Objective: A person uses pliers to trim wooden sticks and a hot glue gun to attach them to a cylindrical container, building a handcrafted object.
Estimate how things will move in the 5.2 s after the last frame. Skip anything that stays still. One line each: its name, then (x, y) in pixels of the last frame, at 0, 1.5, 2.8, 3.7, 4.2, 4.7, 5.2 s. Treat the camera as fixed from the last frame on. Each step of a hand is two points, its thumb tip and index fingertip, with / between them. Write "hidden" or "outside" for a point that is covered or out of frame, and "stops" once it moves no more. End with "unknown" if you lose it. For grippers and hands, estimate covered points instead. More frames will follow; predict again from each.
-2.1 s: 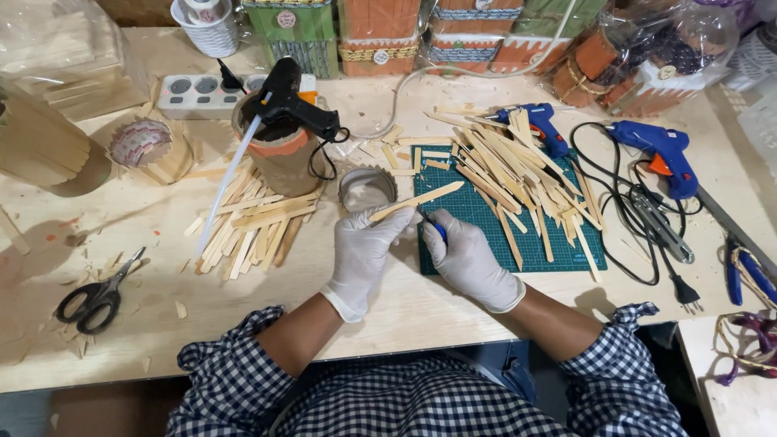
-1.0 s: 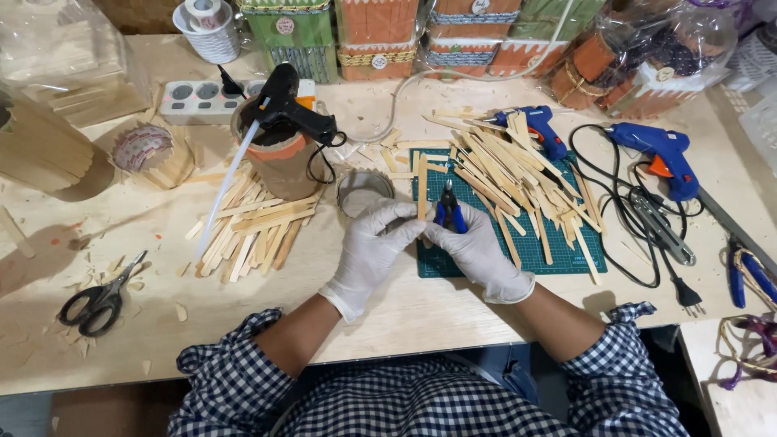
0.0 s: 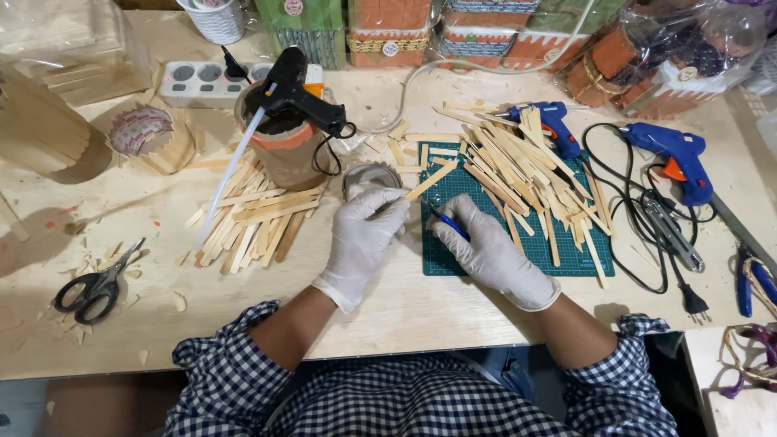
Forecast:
blue-handled cutting pliers: (447, 221) (444, 222) (446, 224) (441, 226) (444, 225) (491, 182) (494, 215)
wooden craft stick: (425, 186) (428, 191) (432, 196) (425, 199) (429, 196) (426, 204) (425, 219)
left hand: (409, 202)/(408, 191) (413, 207)/(414, 200) (412, 209)/(411, 202) (419, 208)/(415, 202) (422, 205)/(415, 200) (428, 213)/(419, 205) (425, 221)/(423, 217)
right hand: (438, 228)/(446, 225) (432, 223)/(431, 211) (434, 222)/(439, 217) (430, 226)/(435, 220) (428, 224)/(434, 216) (461, 197)/(457, 188) (447, 212)/(458, 209)

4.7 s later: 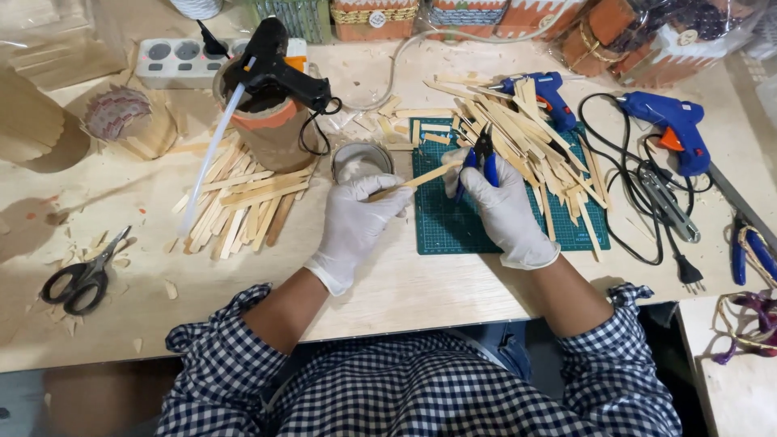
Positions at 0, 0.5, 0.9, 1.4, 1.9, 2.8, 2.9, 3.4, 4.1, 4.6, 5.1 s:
blue-handled cutting pliers: (482, 155) (486, 189) (494, 182) (501, 148) (462, 180) (442, 202) (443, 201) (441, 203) (460, 188) (461, 198) (458, 186)
wooden craft stick: (416, 181) (416, 196) (415, 194) (404, 197) (397, 183) (398, 184) (398, 185) (401, 189) (413, 247) (409, 244) (405, 239)
short wooden stick piece: hidden hidden hidden (457, 187) (442, 209) (442, 209) (442, 209) (442, 209) (442, 209) (440, 211) (432, 193)
left hand: (418, 190)/(409, 182) (415, 198)/(413, 194) (416, 195)/(413, 187) (428, 200)/(427, 187) (408, 186)/(404, 177) (410, 193)/(405, 179) (413, 192)/(410, 182) (416, 193)/(416, 185) (411, 248)/(416, 248) (400, 239)/(399, 239) (425, 217)/(426, 206)
right hand: (451, 172)/(448, 163) (437, 188)/(448, 184) (441, 183)/(453, 183) (460, 172)/(465, 166) (445, 184)/(455, 167) (429, 205)/(441, 197) (429, 206)/(442, 193) (428, 206)/(428, 199) (455, 202)/(447, 176) (451, 206)/(447, 192) (430, 209)/(429, 195)

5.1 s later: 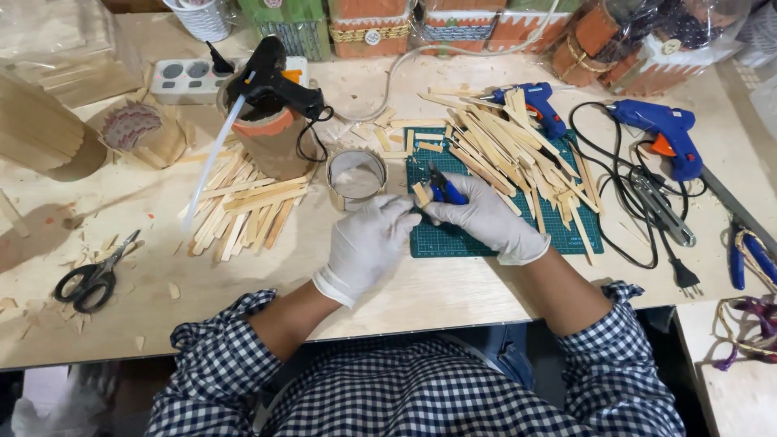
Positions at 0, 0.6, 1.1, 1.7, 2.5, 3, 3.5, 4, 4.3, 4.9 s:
blue-handled cutting pliers: (443, 186) (440, 185) (428, 206) (427, 208) (435, 198) (443, 202) stops
short wooden stick piece: (421, 195) (391, 195) (388, 198) (391, 200) (371, 182) (352, 161) (367, 177) (393, 206) (395, 240) (380, 236)
left hand: (413, 216)/(415, 206) (396, 202)/(395, 196) (394, 201)/(393, 195) (396, 205)/(394, 195) (374, 186)/(380, 174) (356, 172)/(359, 157) (371, 183)/(370, 174) (385, 207)/(390, 201) (382, 241)/(382, 233) (354, 237)/(374, 226)
right hand: (420, 210)/(419, 197) (429, 189)/(431, 185) (419, 213)/(425, 209) (413, 210)/(415, 196) (433, 210)/(438, 188) (431, 194)/(440, 179) (471, 147)/(475, 156) (442, 139)/(443, 130) (365, 104)/(359, 81) (292, 107)/(278, 50)

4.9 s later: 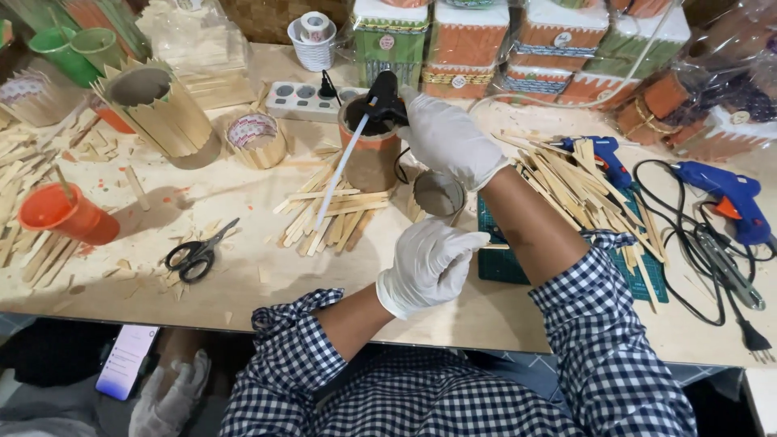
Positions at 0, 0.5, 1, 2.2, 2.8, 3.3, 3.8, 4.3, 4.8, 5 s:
short wooden stick piece: (490, 246) (508, 233) (428, 71) (422, 82) (423, 82) (423, 81) (422, 83) (419, 84) (391, 61) (307, 13)
black hot glue gun: (385, 103) (499, 46) (535, 45) (488, 73) (490, 69) (488, 70) (488, 69) (480, 75) (473, 75) (472, 67)
left hand: (462, 246)/(484, 237) (491, 234)/(496, 222) (436, 86)/(429, 76) (417, 88)/(417, 90) (418, 88)/(418, 89) (420, 89)/(418, 87) (418, 89)/(417, 86) (416, 90)/(416, 87) (382, 69)/(382, 64) (291, 32)/(305, 43)
right hand: (399, 132)/(395, 84) (497, 82)/(506, 39) (541, 66)/(525, 89) (499, 85)/(490, 110) (495, 79)/(495, 111) (496, 79)/(498, 113) (495, 81)/(497, 116) (480, 95)/(487, 122) (472, 96)/(474, 101) (478, 89)/(473, 69)

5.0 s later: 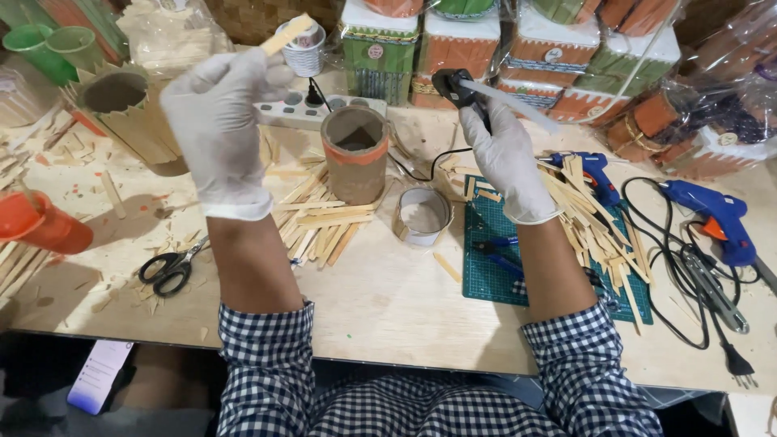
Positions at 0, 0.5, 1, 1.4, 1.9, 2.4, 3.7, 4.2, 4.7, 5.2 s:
short wooden stick piece: (284, 35) (357, 122) (405, 106) (455, 138) (466, 175) (506, 139) (505, 155) (493, 159) stops
black hot glue gun: (459, 90) (371, 95) (369, 98) (368, 124) stops
small stick-covered cylindrical container: (424, 215) (424, 215) (424, 215) (424, 215) (424, 215) (436, 221) (483, 146) (491, 147) (495, 149) (499, 150)
left hand: (268, 54)/(282, 66) (321, 149)/(328, 155) (376, 126)/(387, 128) (435, 141)/(440, 142) (433, 162)/(446, 167) (431, 219)/(431, 216) (492, 185)/(486, 149) (503, 186)/(494, 149) (500, 186)/(496, 153) (503, 168)/(500, 160)
right hand: (466, 111)/(462, 88) (390, 130)/(405, 120) (389, 151)/(399, 132) (502, 145)/(479, 148) (484, 181)/(481, 177) (513, 154)/(513, 149) (515, 173)/(529, 164) (514, 171)/(516, 171) stops

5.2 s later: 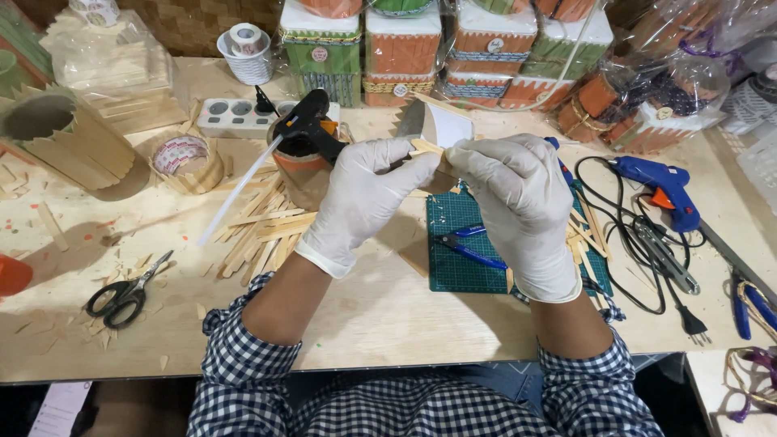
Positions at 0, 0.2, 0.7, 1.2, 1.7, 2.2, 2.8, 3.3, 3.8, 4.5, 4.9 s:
wooden craft stick: (413, 263) (413, 263) (413, 263) (413, 263) (413, 263) (413, 263) hidden hidden hidden (412, 231) (405, 192)
short wooden stick piece: (430, 147) (429, 148) (437, 160) (434, 167) (422, 157) (410, 172) (386, 278) hidden hidden hidden hidden
small stick-covered cylindrical container: (435, 137) (435, 138) (438, 138) (437, 138) (424, 127) (419, 140) (386, 255) (365, 243) stops
left hand: (445, 155)/(442, 148) (449, 159)/(444, 149) (454, 167)/(447, 149) (448, 177)/(437, 154) (437, 167)/(425, 149) (417, 186)/(402, 183) (379, 279)/(368, 277) (367, 267)/(362, 265) (393, 227)/(388, 217) (371, 212)/(366, 218) (364, 198)/(357, 207)
right hand: (456, 155)/(456, 157) (458, 156)/(460, 151) (451, 163)/(464, 149) (448, 169)/(468, 157) (432, 167)/(479, 154) (453, 200)/(497, 175) (419, 266)/(431, 256) (416, 261)/(424, 248) (415, 250)/(420, 247) (415, 240)/(426, 236) (410, 195)/(407, 186)

